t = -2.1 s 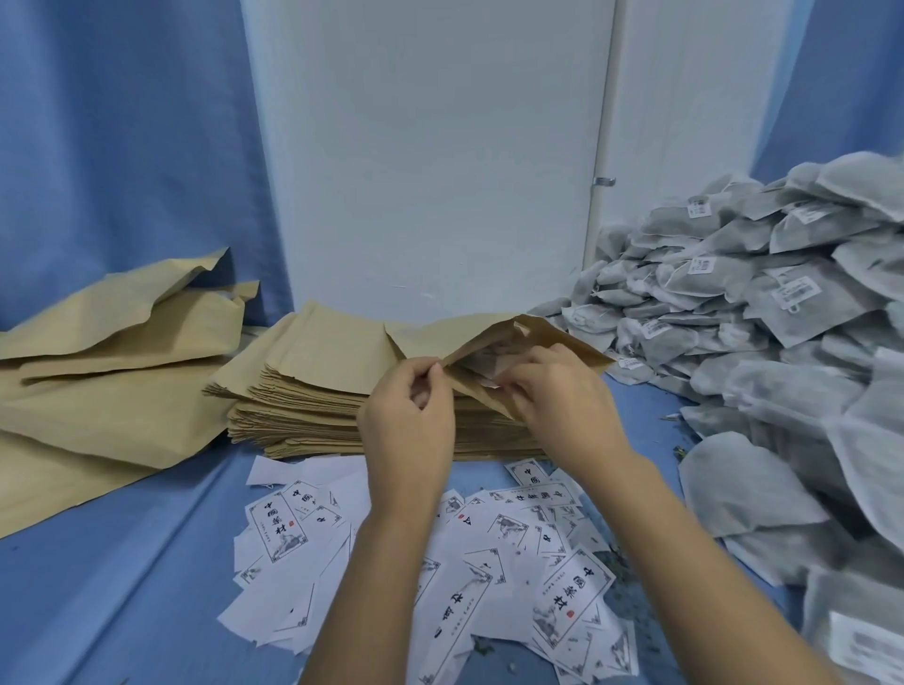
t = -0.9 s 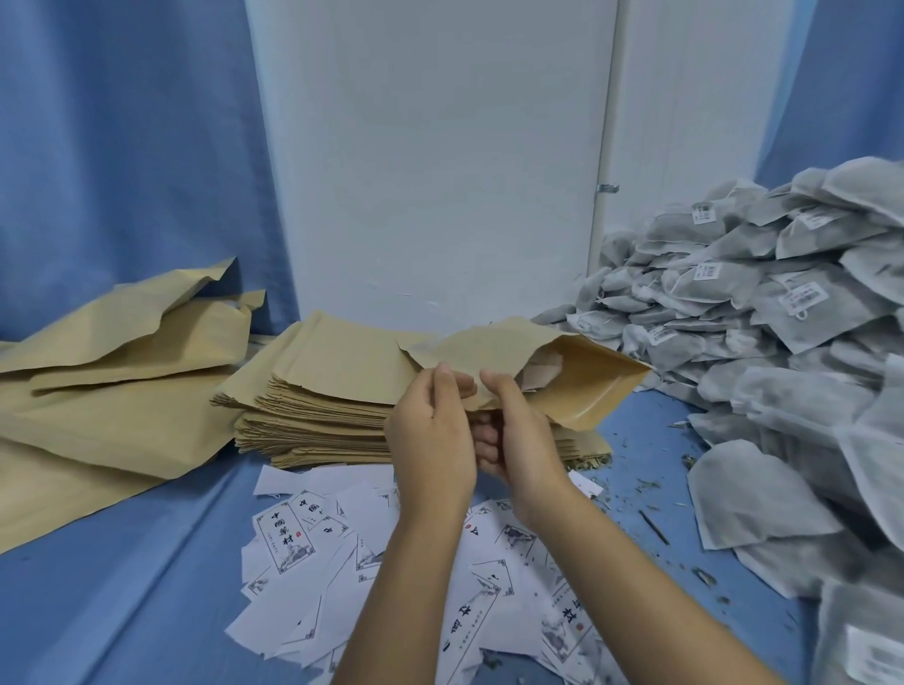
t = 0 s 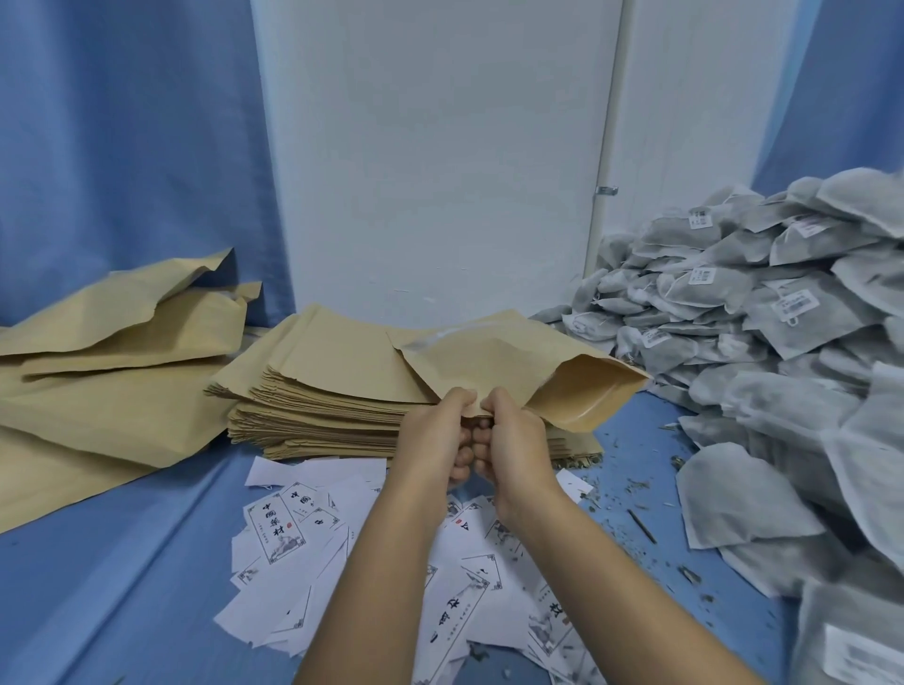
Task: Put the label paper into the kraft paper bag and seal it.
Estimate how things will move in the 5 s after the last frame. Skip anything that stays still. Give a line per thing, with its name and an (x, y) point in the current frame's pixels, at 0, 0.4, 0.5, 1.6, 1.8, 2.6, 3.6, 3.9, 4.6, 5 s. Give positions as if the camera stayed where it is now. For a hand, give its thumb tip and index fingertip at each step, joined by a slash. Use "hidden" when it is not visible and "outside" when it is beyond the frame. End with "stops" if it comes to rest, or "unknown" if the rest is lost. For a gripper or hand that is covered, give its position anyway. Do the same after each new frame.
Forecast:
kraft paper bag: (511, 367) (508, 367) (507, 368) (497, 368) (485, 368) (428, 375) (392, 371) (396, 370) (456, 373) (469, 373)
left hand: (473, 402)/(470, 424) (476, 402)/(474, 420) (477, 404)/(478, 417) (452, 400)/(447, 413) (456, 395)/(454, 412) (478, 410)/(489, 431) (475, 420)/(471, 435) (459, 406)/(461, 429) (432, 405)/(432, 424) (385, 403)/(388, 424)
right hand: (481, 406)/(476, 422) (486, 399)/(491, 420) (496, 395)/(504, 419) (530, 400)/(542, 416) (503, 400)/(516, 419) (485, 412)/(498, 437) (478, 422)/(488, 436) (488, 409)/(502, 425) (516, 403)/(516, 415) (528, 401)/(520, 414)

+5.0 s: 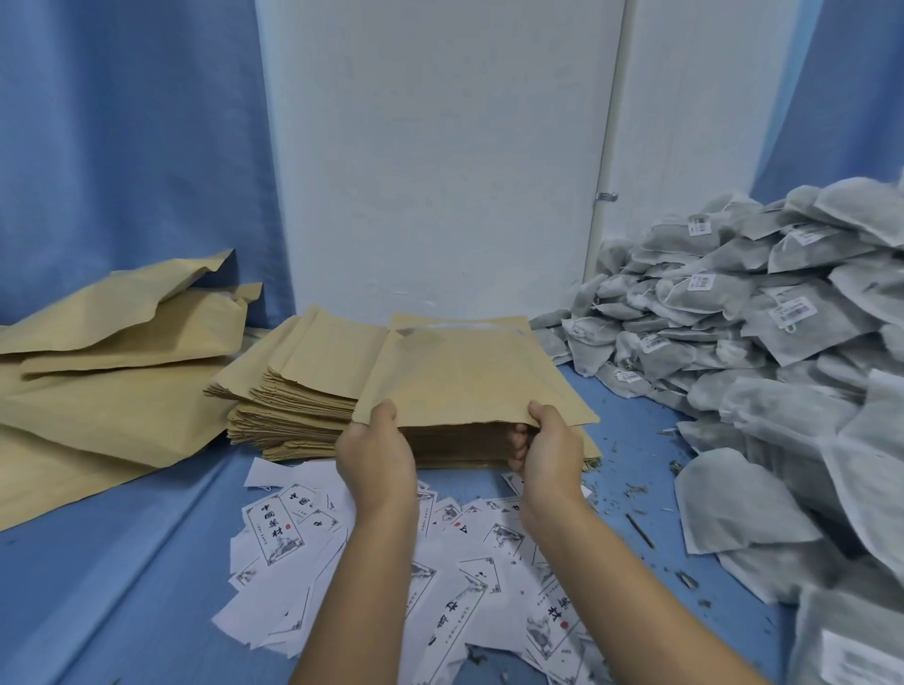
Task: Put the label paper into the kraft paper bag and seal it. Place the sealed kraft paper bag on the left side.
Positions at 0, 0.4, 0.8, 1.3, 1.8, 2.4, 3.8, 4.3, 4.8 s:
kraft paper bag: (469, 376) (469, 377) (431, 378) (237, 274) (128, 269) stops
kraft paper bag: hidden hidden hidden (482, 371) (482, 371) (482, 371) (437, 378) stops
left hand: (385, 405)/(387, 426) (307, 396)/(361, 399) (414, 405)/(408, 394) (223, 309)/(214, 293) (132, 308)/(140, 304) (246, 330)/(248, 304) (454, 416)/(468, 391) (446, 416)/(464, 398) (444, 409)/(457, 398)
right hand: (527, 404)/(520, 418) (528, 410)/(527, 421) (513, 408)/(505, 414) (333, 331)/(333, 321) (184, 297)/(201, 299) (298, 333)/(275, 314) (480, 404)/(468, 388) (476, 412)/(459, 391) (470, 414)/(462, 400)

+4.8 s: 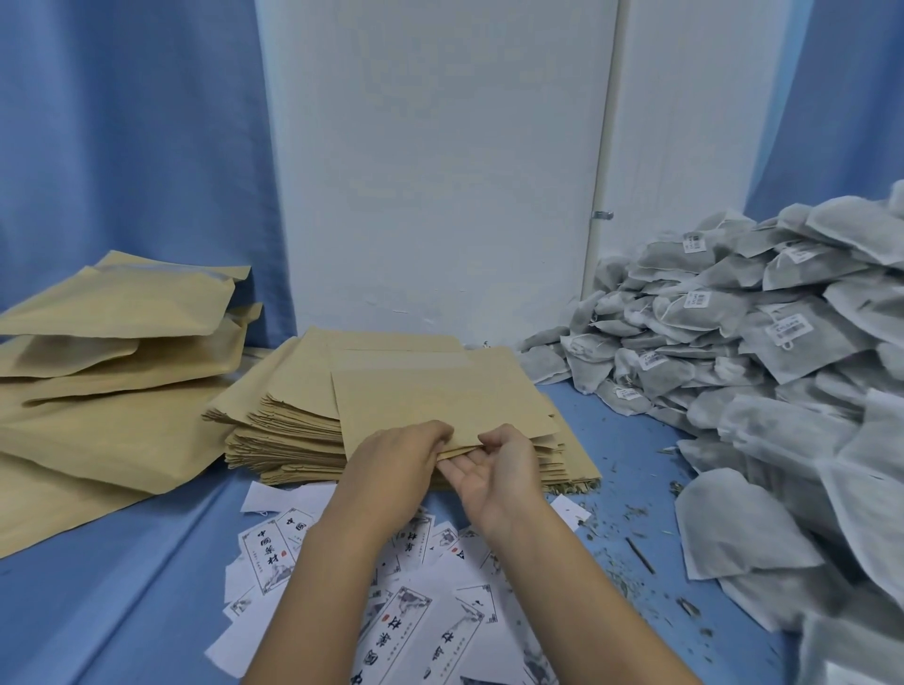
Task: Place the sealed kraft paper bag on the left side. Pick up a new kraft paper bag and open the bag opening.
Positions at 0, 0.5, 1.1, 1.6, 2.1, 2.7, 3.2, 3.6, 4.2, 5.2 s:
kraft paper bag: (438, 398) (437, 397) (444, 397) (442, 400) (452, 400) (440, 402) (450, 394) (452, 396) (476, 371) (430, 399)
left hand: (440, 432)/(454, 420) (438, 429)/(450, 427) (442, 432)/(455, 380) (442, 439)/(446, 401) (441, 456)/(455, 447) (435, 449)/(460, 407) (371, 442)/(393, 389) (373, 442)/(397, 400) (449, 408)/(458, 430) (431, 454)/(441, 428)
right hand: (466, 437)/(458, 423) (443, 450)/(452, 433) (456, 461)/(469, 449) (460, 474)/(483, 465) (455, 466)/(473, 454) (471, 438)/(458, 443) (527, 429)/(518, 424) (544, 443)/(572, 413) (468, 416)/(472, 402) (506, 440)/(467, 380)

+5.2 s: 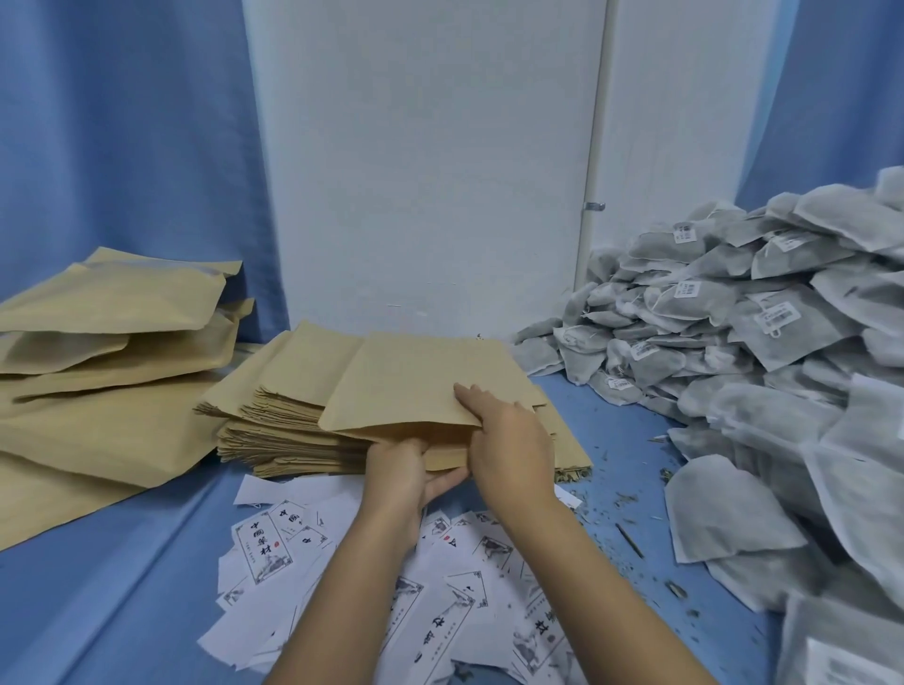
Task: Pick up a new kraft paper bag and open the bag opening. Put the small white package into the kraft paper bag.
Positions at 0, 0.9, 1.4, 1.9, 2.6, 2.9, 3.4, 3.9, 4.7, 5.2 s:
kraft paper bag: (424, 391) (430, 389) (442, 390) (429, 379) (448, 384) (481, 368) (585, 360) (597, 370) (652, 373) (667, 386)
bunch of small white packages: hidden hidden hidden hidden hidden hidden hidden (697, 489) (602, 468) (602, 468)
left hand: (423, 444)/(432, 419) (383, 388)/(342, 338) (377, 374)/(376, 352) (413, 363)/(367, 313) (411, 373)/(415, 342) (435, 356)/(441, 339) (534, 349)/(535, 336) (548, 355)/(547, 336) (589, 358)/(588, 343) (607, 367)/(605, 355)
right hand: (497, 429)/(458, 371) (510, 410)/(514, 397) (522, 402)/(529, 358) (485, 370)/(509, 361) (588, 367)/(538, 365) (601, 415)/(596, 407) (784, 377)/(728, 407) (739, 435)/(706, 427) (733, 443)/(749, 422) (715, 476)/(773, 470)

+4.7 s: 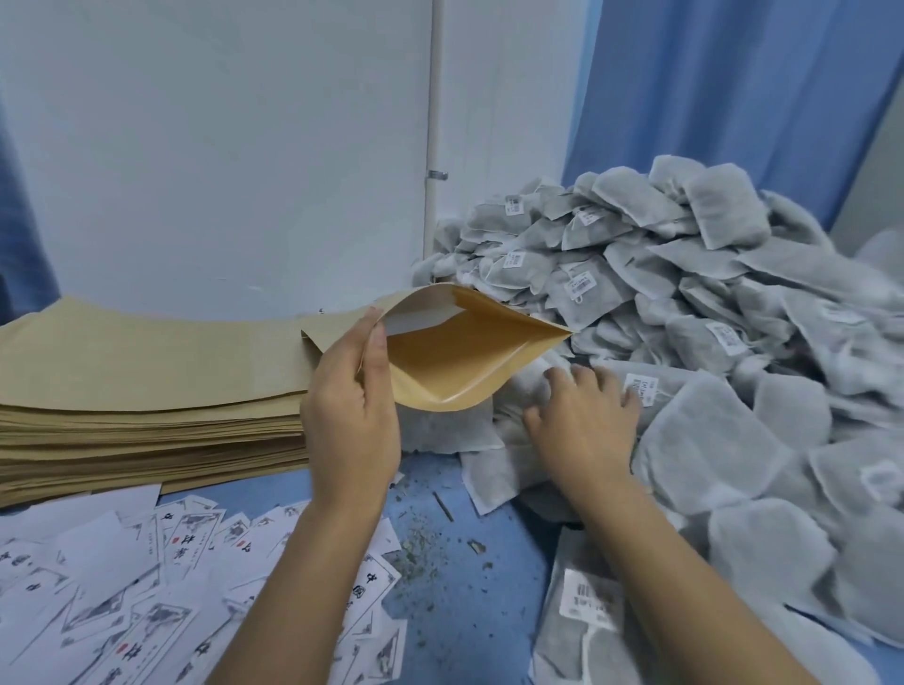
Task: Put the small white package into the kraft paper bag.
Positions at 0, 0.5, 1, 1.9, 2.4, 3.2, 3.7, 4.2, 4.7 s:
kraft paper bag: (441, 343) (458, 355) (431, 331) (422, 323) (386, 340) (335, 332) (330, 330) stops
bunch of small white packages: (463, 435) (463, 435) (463, 435) (463, 435) (463, 435) (393, 438) (339, 454) (349, 448) (342, 438)
small white packages with barcode tag: (586, 614) (586, 614) (586, 614) (586, 614) (586, 614) (391, 487) (339, 546) (364, 464) (345, 459)
left hand: (370, 331)/(384, 315) (394, 339)/(405, 327) (349, 316)/(363, 300) (319, 312)/(342, 301) (264, 337)/(298, 333) (201, 330)/(247, 340) (196, 329)/(247, 336) (191, 328)/(242, 335) (186, 328)/(239, 336)
right hand: (533, 402)/(549, 381) (526, 432)/(572, 420) (482, 397)/(489, 399) (464, 396)/(477, 377) (471, 399)/(479, 444) (430, 391)/(398, 413) (367, 452)/(365, 453) (404, 451)/(393, 428) (373, 450)/(377, 441)

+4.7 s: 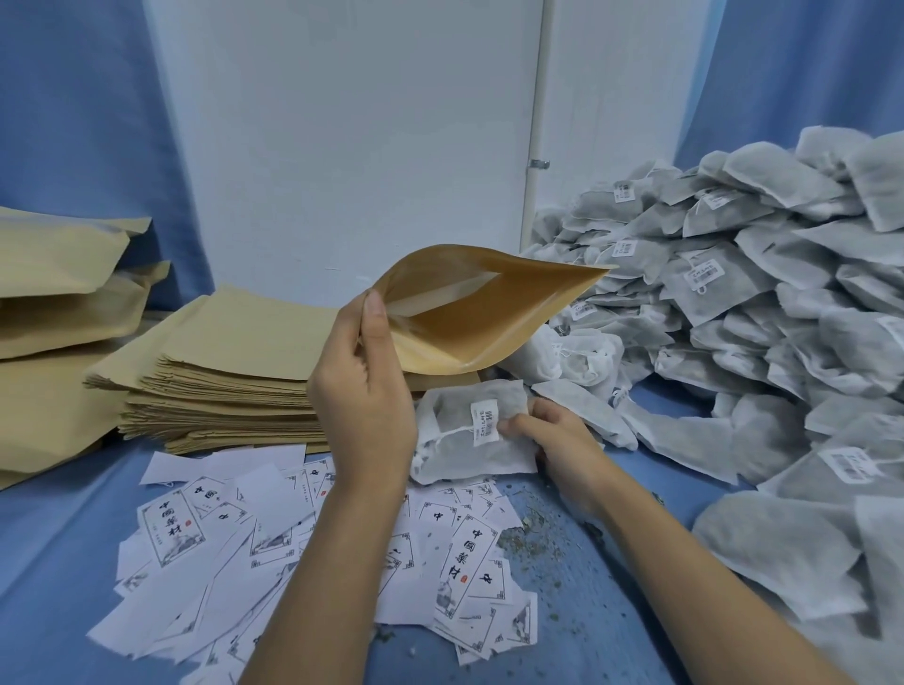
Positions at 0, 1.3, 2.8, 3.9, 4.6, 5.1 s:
kraft paper bag: (472, 308) (379, 329) (416, 330) (434, 331) (383, 327) (379, 329)
bunch of small white packages: (466, 417) (485, 355) (412, 323) (427, 324) (400, 323) hidden
small white packages with barcode tag: (476, 435) (460, 438) (447, 440) (553, 407) (508, 441) (476, 357)
left hand: (362, 303)/(394, 314) (393, 315)/(389, 299) (343, 311)/(353, 292) (355, 312)/(378, 306) (348, 314)/(349, 292) (403, 324)/(397, 307)
right hand: (494, 431)/(491, 424) (506, 373)/(515, 330) (489, 422)/(490, 398) (563, 413)/(568, 415) (509, 409)/(469, 375) (490, 332)/(468, 340)

